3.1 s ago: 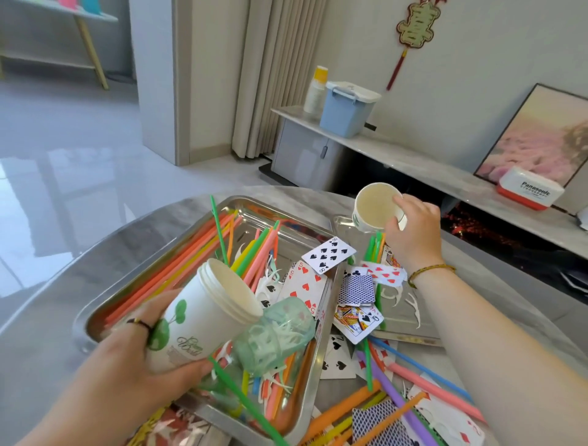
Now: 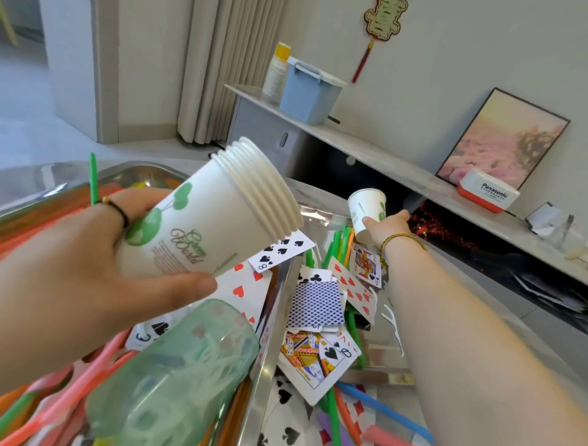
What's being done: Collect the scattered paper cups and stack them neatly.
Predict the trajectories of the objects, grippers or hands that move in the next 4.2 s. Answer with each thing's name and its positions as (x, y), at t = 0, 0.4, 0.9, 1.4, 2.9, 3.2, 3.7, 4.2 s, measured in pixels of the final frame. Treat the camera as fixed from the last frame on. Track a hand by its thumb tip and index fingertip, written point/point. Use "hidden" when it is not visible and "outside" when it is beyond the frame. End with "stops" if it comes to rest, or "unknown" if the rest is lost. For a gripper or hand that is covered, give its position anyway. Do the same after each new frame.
short stack of white paper cups with green print: (210, 221) (203, 217) (158, 198) hidden hidden hidden hidden outside
white paper cup with green print: (367, 214) (358, 210) (387, 186) hidden hidden hidden hidden hidden
left hand: (211, 320)/(196, 209) (202, 299)/(200, 202) unknown
right hand: (366, 218)/(397, 215) (354, 224)/(388, 213) (387, 205)/(417, 193) unknown

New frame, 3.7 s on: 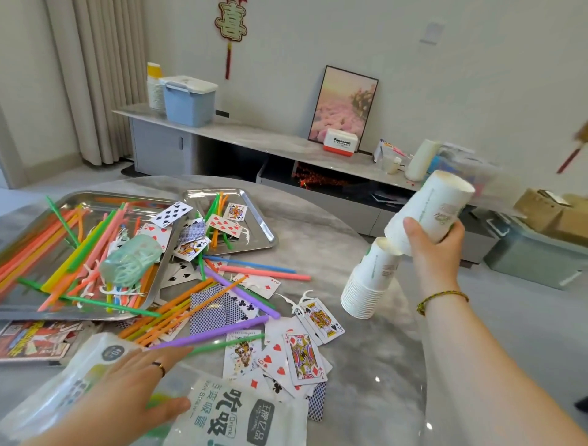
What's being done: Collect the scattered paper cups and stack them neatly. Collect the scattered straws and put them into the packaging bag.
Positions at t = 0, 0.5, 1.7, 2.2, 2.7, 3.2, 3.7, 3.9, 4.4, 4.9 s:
short stack of white paper cups with green print: (428, 213) (386, 253) (375, 241) stops
plastic straw packaging bag: (175, 405) (175, 405) (156, 415) (111, 414) (89, 433) (26, 379) outside outside outside outside
bunch of orange, yellow, green and purple straws: (179, 317) (179, 317) (179, 317) (179, 317) (179, 317) (179, 317) (147, 330) (139, 333) (165, 327) (179, 309)
left hand: (204, 388)/(207, 324) (220, 401)/(215, 331) (186, 387)/(196, 340) (143, 342)/(134, 330) outside/(183, 315) (98, 421)/(125, 317) outside/(27, 312) outside/(27, 303) (12, 371)/(11, 295) outside
right hand: (404, 218)/(432, 207) (365, 260)/(389, 248) (363, 294)/(387, 287) (253, 401)/(259, 377) (238, 361)/(226, 358) (246, 326)/(235, 318) (186, 347)/(177, 291) (169, 336)/(154, 291) (180, 309)/(173, 303) (203, 303)/(198, 306)

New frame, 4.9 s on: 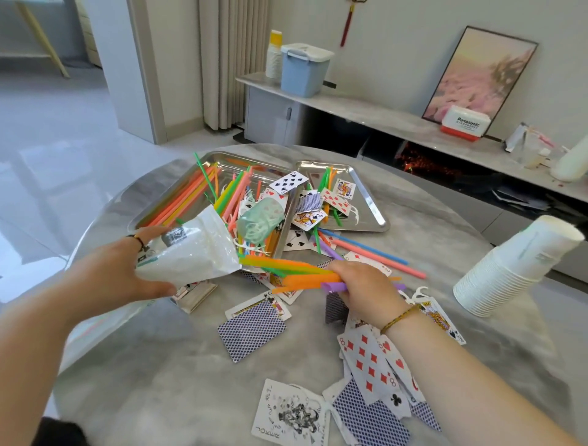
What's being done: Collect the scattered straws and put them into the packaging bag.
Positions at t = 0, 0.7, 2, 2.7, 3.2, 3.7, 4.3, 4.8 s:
plastic straw packaging bag: (152, 276) (217, 352) (266, 343) (240, 352) (216, 343) (312, 358) (332, 376) (357, 375)
bunch of orange, yellow, green and purple straws: (317, 278) (535, 280) (470, 304) (504, 321) (506, 323) outside outside (479, 324)
left hand: (178, 290)/(175, 224) (348, 415)/(313, 275) (425, 349)/(427, 355) (346, 414)/(340, 284) (313, 359)/(320, 278) (366, 387)/(379, 288) (391, 399)/(401, 304) (420, 403)/(405, 292)
right hand: (328, 276)/(323, 278) (446, 282)/(452, 286) (424, 293)/(438, 297) (454, 280)/(466, 293) (463, 278)/(475, 291) (551, 249)/(571, 268) (524, 265)/(547, 286) (437, 281)/(432, 267)

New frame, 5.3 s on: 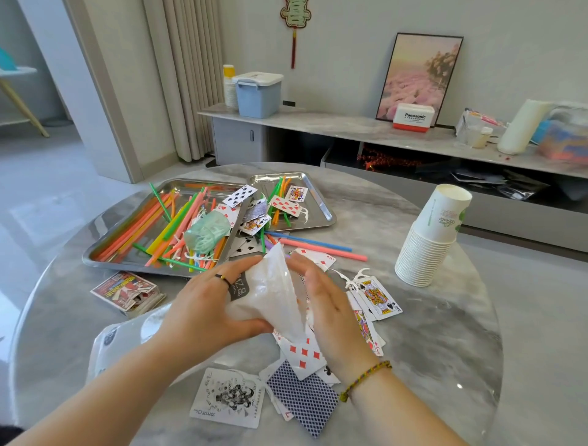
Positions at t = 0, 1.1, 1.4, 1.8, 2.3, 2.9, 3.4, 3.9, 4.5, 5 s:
plastic straw packaging bag: (202, 322) (162, 324) (162, 326) (161, 328) (162, 327) (190, 314) (200, 315) (193, 309) (193, 313) (188, 311)
bunch of blue, pink, purple and green straws: (312, 247) (291, 242) (291, 243) (310, 243) (333, 223) (425, 229) (354, 253) (316, 258) (301, 266) hidden
left hand: (274, 337)/(269, 255) (219, 331)/(224, 266) (219, 331)/(224, 267) (220, 329)/(222, 264) (220, 324)/(223, 260) (213, 364)/(214, 262) (232, 358)/(230, 265) (228, 342)/(222, 261) (224, 342)/(221, 265) (219, 336)/(214, 260)
right hand: (299, 267)/(276, 259) (294, 252)/(296, 237) (295, 249)/(299, 240) (314, 241)/(307, 242) (323, 235)/(323, 249) (422, 202)/(405, 215) (339, 234)/(327, 243) (298, 230)/(287, 243) (298, 242)/(290, 249) (295, 254)/(276, 258)

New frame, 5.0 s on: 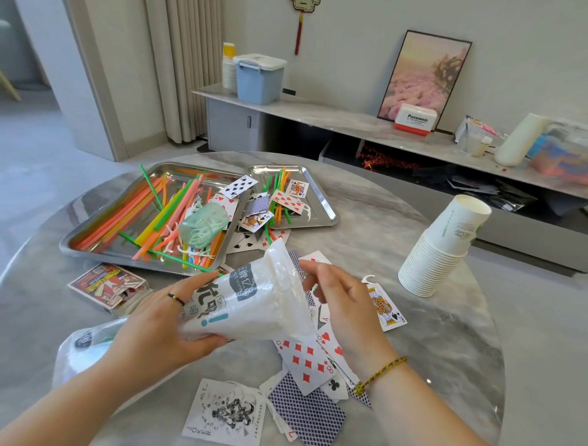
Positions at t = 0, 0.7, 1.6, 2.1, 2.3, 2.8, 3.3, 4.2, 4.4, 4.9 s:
plastic straw packaging bag: (188, 320) (178, 357) (153, 345) stops
bunch of green, pink and orange straws: (169, 216) (169, 216) (169, 216) (169, 216) (169, 216) (155, 219) (159, 218) (148, 161) (149, 142) (254, 157)
left hand: (226, 354)/(224, 266) (179, 344)/(203, 272) (122, 256)/(129, 269) (90, 245)/(90, 234) (83, 242)/(89, 229) (71, 247)/(86, 236) (79, 248)/(91, 236) (84, 251)/(93, 237) (86, 249)/(92, 235) (137, 248)/(146, 227)
right hand: (313, 263)/(293, 267) (277, 284)/(271, 278) (200, 259)/(191, 259) (178, 232)/(168, 227) (170, 222)/(167, 216) (139, 219)/(172, 200) (156, 224)/(174, 207) (136, 172)/(134, 179) (133, 160)/(130, 162) (221, 181)/(219, 181)

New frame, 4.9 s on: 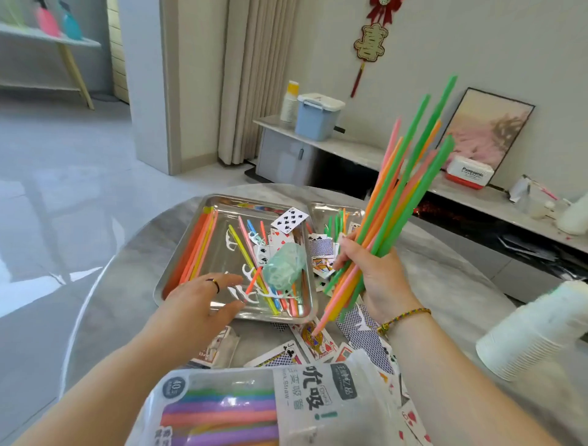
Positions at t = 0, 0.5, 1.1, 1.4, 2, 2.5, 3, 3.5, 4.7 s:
plastic straw packaging bag: (266, 407) (266, 407) (266, 407) (266, 407) (266, 407) (259, 414) (308, 390) (336, 411) (368, 407)
bunch of green, pink and orange straws: (381, 221) (503, 340) (482, 357) (480, 359) (482, 355) (498, 349) (563, 333) outside (535, 347)
left hand: (245, 294)/(252, 271) (568, 395)/(520, 309) (527, 362)/(535, 341) (525, 361)/(529, 351) (507, 338)/(505, 317) outside/(373, 348) (385, 394)/(400, 320) (418, 444)/(434, 350) outside/(449, 332)
right hand: (336, 237)/(342, 241) (444, 366)/(466, 377) (443, 365)/(458, 361) (435, 365)/(457, 372) (440, 352)/(455, 371) (452, 342)/(461, 351) (501, 316)/(513, 336) outside (467, 337)/(455, 345)

